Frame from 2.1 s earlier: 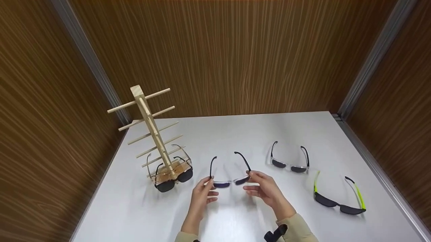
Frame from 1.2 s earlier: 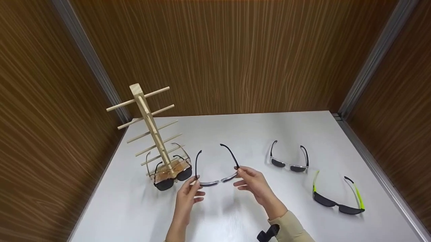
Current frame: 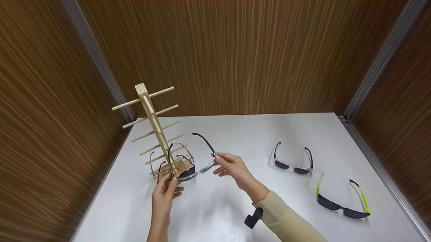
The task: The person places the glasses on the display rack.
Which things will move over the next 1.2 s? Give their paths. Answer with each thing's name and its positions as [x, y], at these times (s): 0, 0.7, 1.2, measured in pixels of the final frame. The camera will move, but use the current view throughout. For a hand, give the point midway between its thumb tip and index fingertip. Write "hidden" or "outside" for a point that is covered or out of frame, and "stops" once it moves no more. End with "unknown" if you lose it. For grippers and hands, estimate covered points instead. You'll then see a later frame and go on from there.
silver sunglasses with purple lenses: [198, 173] [181, 169] [173, 162]
left hand: [178, 173] [161, 168] [155, 163]
right hand: [217, 155] [200, 148] [194, 144]

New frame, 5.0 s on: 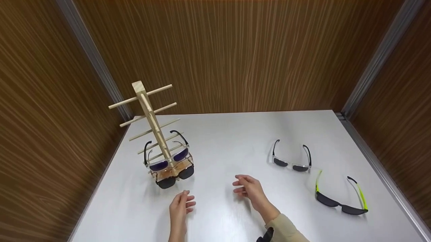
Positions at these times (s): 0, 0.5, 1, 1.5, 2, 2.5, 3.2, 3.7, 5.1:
left hand: [191, 189] [203, 192] [218, 192] [230, 189] [242, 187] [252, 180] [264, 170] [268, 162] [279, 156]
right hand: [241, 175] [252, 177] [267, 178] [280, 180] [291, 181] [300, 181] [309, 173] [311, 169] [312, 163]

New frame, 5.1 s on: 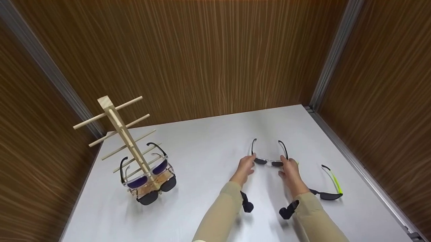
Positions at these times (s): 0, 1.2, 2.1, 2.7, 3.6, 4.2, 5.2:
silver sunglasses with dark gray lenses: [269, 162] [261, 167] [251, 171] [246, 176] [236, 178] [230, 178] [218, 172]
left hand: [258, 154] [249, 159] [238, 164] [232, 170] [222, 173] [214, 175] [197, 172]
right hand: [289, 157] [283, 162] [272, 166] [266, 169] [257, 169] [251, 168] [236, 158]

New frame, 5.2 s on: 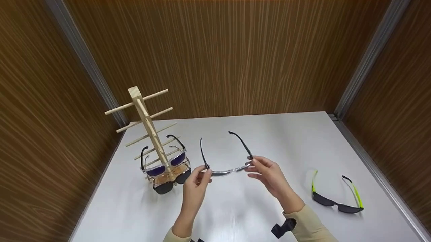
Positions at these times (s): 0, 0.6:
silver sunglasses with dark gray lenses: [234, 170] [223, 167]
left hand: [214, 167] [202, 166]
right hand: [253, 159] [242, 153]

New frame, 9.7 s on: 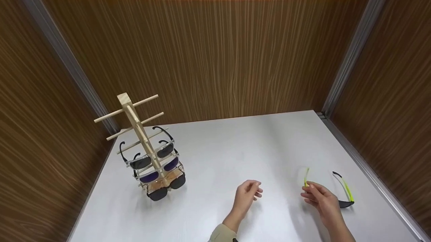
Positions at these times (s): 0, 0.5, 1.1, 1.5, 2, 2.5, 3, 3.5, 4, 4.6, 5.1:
black sunglasses with neon green arms: [340, 202] [340, 202] [340, 202] [340, 202] [340, 202] [340, 202] [327, 200] [325, 200] [323, 198] [316, 198] [310, 194]
left hand: [263, 182] [273, 180] [285, 178] [291, 180] [297, 184] [303, 185] [309, 188] [308, 187] [305, 187] [299, 185] [292, 182]
right hand: [311, 180] [330, 183] [355, 189] [365, 194] [362, 199] [357, 199] [354, 200] [351, 198] [348, 196] [340, 194] [332, 190]

